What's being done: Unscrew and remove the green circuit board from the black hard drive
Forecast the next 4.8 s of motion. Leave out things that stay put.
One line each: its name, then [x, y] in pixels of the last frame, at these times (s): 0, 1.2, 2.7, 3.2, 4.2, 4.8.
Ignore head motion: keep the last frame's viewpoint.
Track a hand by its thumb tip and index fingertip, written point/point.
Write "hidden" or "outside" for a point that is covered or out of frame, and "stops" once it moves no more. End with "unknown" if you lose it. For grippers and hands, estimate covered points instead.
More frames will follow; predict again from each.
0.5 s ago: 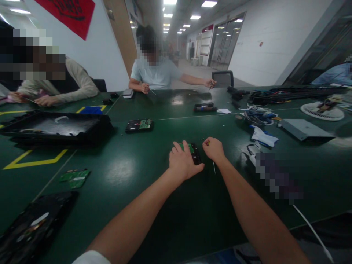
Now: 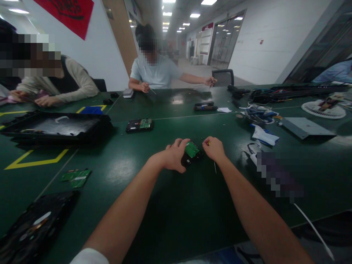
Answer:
left hand: [185, 169]/[190, 139] [178, 152]/[184, 141] [195, 171]/[185, 148] [192, 165]/[187, 144] [194, 164]/[190, 148] [193, 160]/[190, 147]
right hand: [205, 143]/[205, 144] [204, 146]/[206, 146] [199, 149]/[200, 149] [200, 147]/[200, 147] [201, 145]/[202, 147] [197, 147]/[198, 148]

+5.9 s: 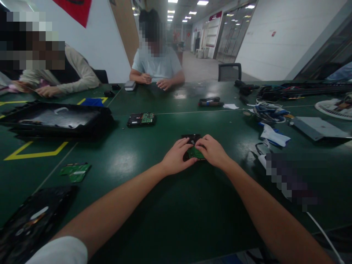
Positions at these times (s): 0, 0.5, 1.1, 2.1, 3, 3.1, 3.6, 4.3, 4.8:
yellow and black screwdriver: hidden hidden hidden [214, 133] [212, 135] [211, 134] [214, 134] [208, 135] [207, 136]
right hand: [198, 145]/[195, 147] [198, 145]/[196, 146] [200, 143]/[198, 144] [215, 135]/[217, 122] [213, 136]/[216, 119] [212, 137]/[214, 120] [214, 135]/[221, 118] [207, 140]/[217, 121] [206, 140]/[215, 122]

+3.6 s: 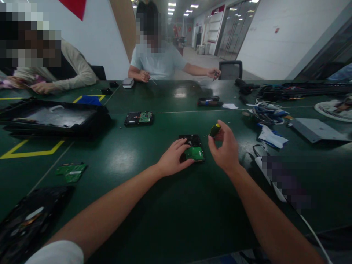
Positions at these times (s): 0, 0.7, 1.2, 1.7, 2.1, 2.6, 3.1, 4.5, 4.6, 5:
yellow and black screwdriver: [211, 136] [205, 137] [204, 138] stops
right hand: [211, 137]/[219, 120] [204, 142]/[215, 124] [203, 142]/[213, 124] [203, 143]/[212, 125] [204, 142]/[214, 125] [203, 143]/[212, 125] stops

